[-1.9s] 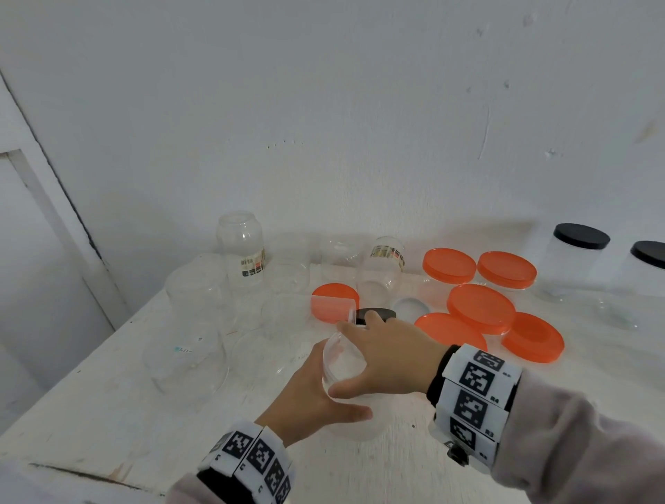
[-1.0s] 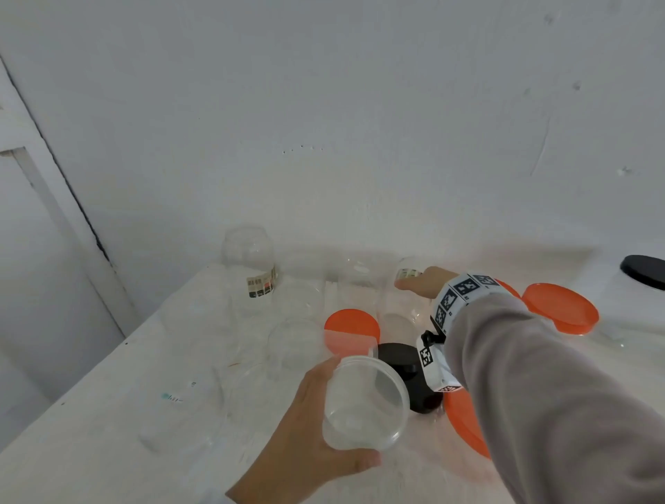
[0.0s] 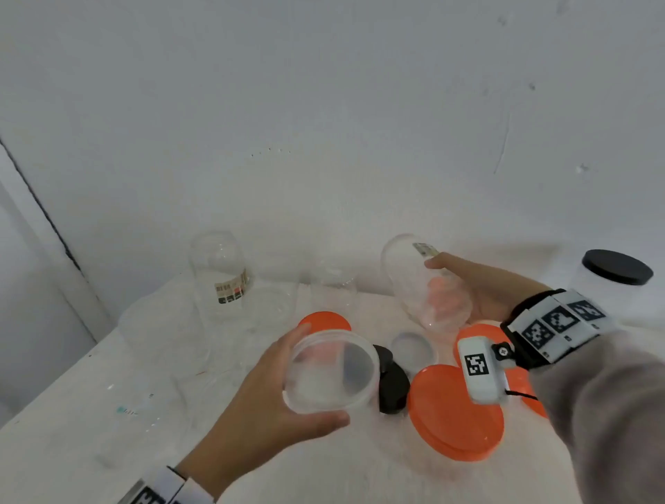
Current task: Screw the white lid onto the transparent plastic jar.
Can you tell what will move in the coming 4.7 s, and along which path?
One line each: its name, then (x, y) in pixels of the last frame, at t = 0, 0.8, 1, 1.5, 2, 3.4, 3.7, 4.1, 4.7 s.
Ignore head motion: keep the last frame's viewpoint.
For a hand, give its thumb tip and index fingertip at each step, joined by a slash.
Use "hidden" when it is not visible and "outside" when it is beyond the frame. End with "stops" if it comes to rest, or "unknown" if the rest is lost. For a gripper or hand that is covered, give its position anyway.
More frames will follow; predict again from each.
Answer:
short clear jar with translucent lid: (330, 376) (398, 278) (401, 279) (399, 278) (397, 289) stops
clear plastic jar with label: (426, 283) (618, 363) (624, 370) (624, 382) (636, 397) (604, 467) (623, 501) outside outside
white lid: (412, 351) (412, 351) (412, 351) (412, 351) (424, 349) (577, 368) (637, 412) (632, 433) (620, 430)
left hand: (355, 433)/(323, 321) (428, 284)/(384, 250) (434, 289)/(389, 254) (434, 306)/(424, 286) (418, 358)/(413, 333) (606, 408)/(554, 323) outside/(604, 340) outside/(614, 365) outside/(629, 423)
right hand: (422, 270)/(425, 286) outside/(587, 345) outside/(593, 368) outside/(591, 377) outside/(599, 386) outside/(596, 401) outside/(605, 408) outside/(602, 406) (603, 468)/(559, 348)

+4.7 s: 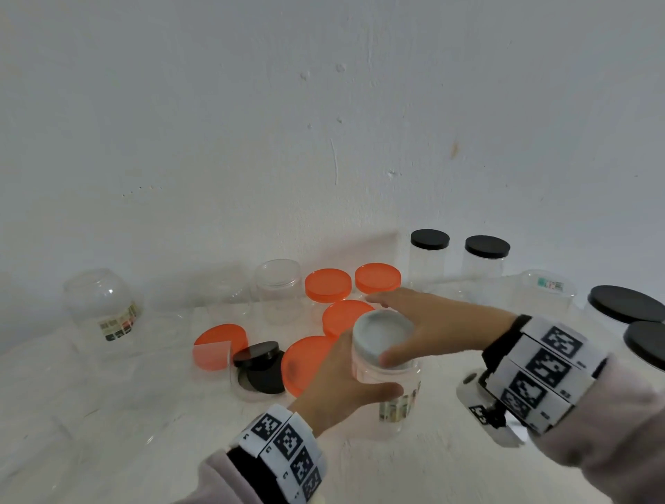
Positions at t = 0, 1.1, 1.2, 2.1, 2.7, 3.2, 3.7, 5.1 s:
clear plastic jar with label: (386, 390) (385, 394) (385, 394) (386, 395) (386, 393) (387, 395) (387, 396) (364, 426)
white lid: (383, 335) (381, 344) (381, 344) (380, 347) (380, 346) (379, 348) (378, 350) (337, 403)
left hand: (400, 394)/(391, 330) (397, 392)/(373, 328) (397, 392)/(373, 327) (397, 394)/(370, 326) (396, 394)/(372, 330) (397, 396)/(371, 329) (397, 399)/(376, 336) (362, 446)/(334, 365)
right hand: (374, 361)/(358, 296) (369, 381)/(358, 317) (381, 385)/(350, 322) (383, 389)/(350, 333) (366, 381)/(360, 331) (379, 389)/(346, 328) (358, 379)/(354, 324) (319, 447)/(322, 346)

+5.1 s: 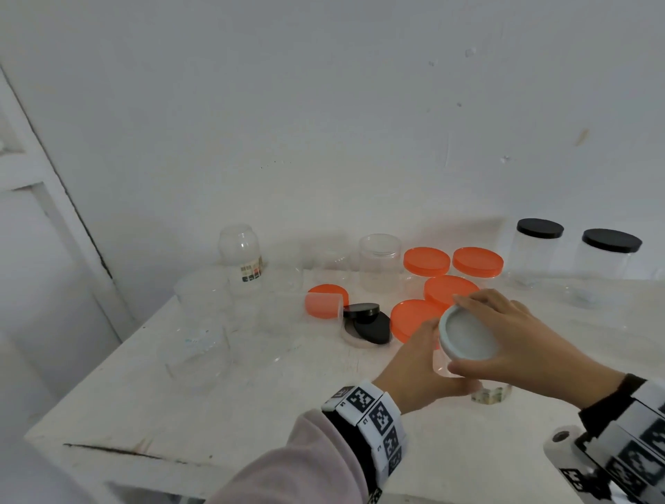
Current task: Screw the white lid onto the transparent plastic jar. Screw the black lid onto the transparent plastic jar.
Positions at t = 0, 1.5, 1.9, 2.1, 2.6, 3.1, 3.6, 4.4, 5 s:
clear plastic jar with label: (475, 374) (256, 351) (227, 301) (162, 252) (142, 304) (146, 321) (167, 317) stops
white lid: (471, 334) (235, 298) (191, 247) (125, 213) (123, 269) (128, 289) (169, 275) stops
tall clear plastic jar: (298, 310) (299, 304) (312, 284) (318, 288) (328, 316) (350, 335) (372, 351) (430, 361) (431, 361)
left hand: (479, 384)/(450, 318) (262, 351)/(234, 300) (217, 298)/(190, 259) (159, 251)/(114, 224) (157, 289)/(95, 265) (156, 310)/(96, 289) (198, 270)/(161, 241) (381, 306)/(352, 300) (379, 305)/(351, 290)
right hand: (447, 369)/(443, 297) (307, 333)/(307, 290) (307, 314)/(328, 274) (313, 318)/(334, 279) (316, 343)/(335, 300) (341, 372)/(350, 312) (365, 391)/(371, 315) (429, 394)/(432, 321) (425, 392)/(437, 320)

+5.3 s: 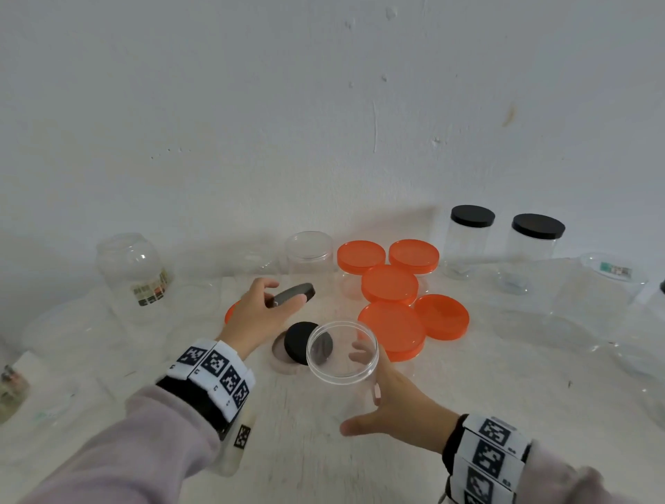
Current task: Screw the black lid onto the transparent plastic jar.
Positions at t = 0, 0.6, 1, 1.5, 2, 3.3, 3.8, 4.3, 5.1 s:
tall clear plastic jar: (344, 378) (338, 389) (340, 389) (337, 389) (333, 390) (336, 406) stops
black lid: (292, 295) (331, 332) (339, 339) (337, 341) (331, 349) (331, 358) stops
left hand: (301, 294)/(280, 281) (353, 360)/(332, 292) (362, 367)/(335, 296) (352, 399)/(325, 315) (357, 392)/(329, 329) (347, 403)/(341, 323) (347, 402)/(336, 334) (349, 404)/(334, 338) (350, 408)/(334, 339)
right hand: (332, 427)/(348, 335) (328, 400)/(338, 322) (326, 397)/(338, 323) (335, 375)/(333, 288) (341, 379)/(293, 328) (335, 392)/(285, 352) (308, 389)/(306, 335) (312, 395)/(312, 335) (321, 401)/(303, 330)

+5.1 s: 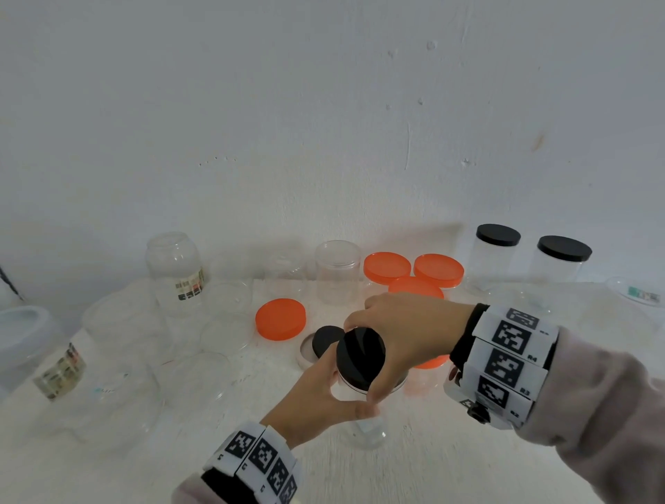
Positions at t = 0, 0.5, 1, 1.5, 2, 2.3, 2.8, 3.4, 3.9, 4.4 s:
right hand: (359, 395)/(339, 330) (337, 379)/(366, 334) (353, 391)/(338, 338) (352, 382)/(333, 330) (335, 370)/(353, 324) (352, 384)/(338, 335) (363, 382)/(332, 332) (359, 385)/(336, 334) (367, 386)/(332, 330) (378, 388)/(331, 328)

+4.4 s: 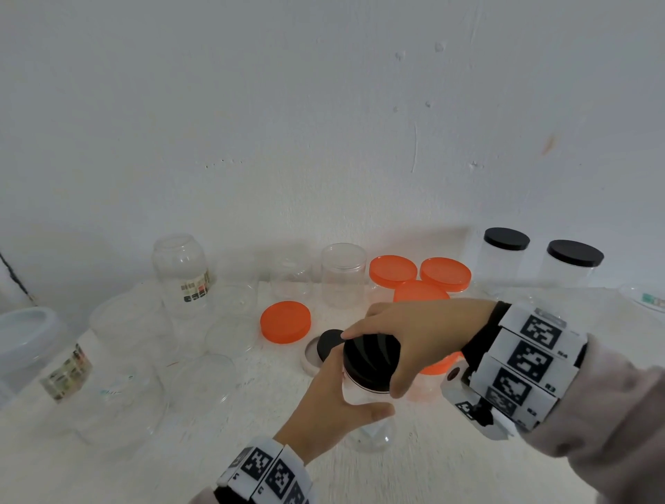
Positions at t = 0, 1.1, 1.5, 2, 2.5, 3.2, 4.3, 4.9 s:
left hand: (396, 407)/(369, 343) (395, 407)/(368, 342) (396, 407)/(370, 344) (396, 406)/(369, 342) (397, 407)/(369, 344) (396, 406)/(369, 343) (396, 409)/(368, 344) (397, 424)/(376, 347)
right hand: (384, 395)/(337, 333) (381, 394)/(338, 333) (354, 388)/(364, 338) (349, 387)/(368, 340) (355, 393)/(371, 346) (370, 397)/(343, 344) (373, 398)/(345, 340) (362, 405)/(354, 330)

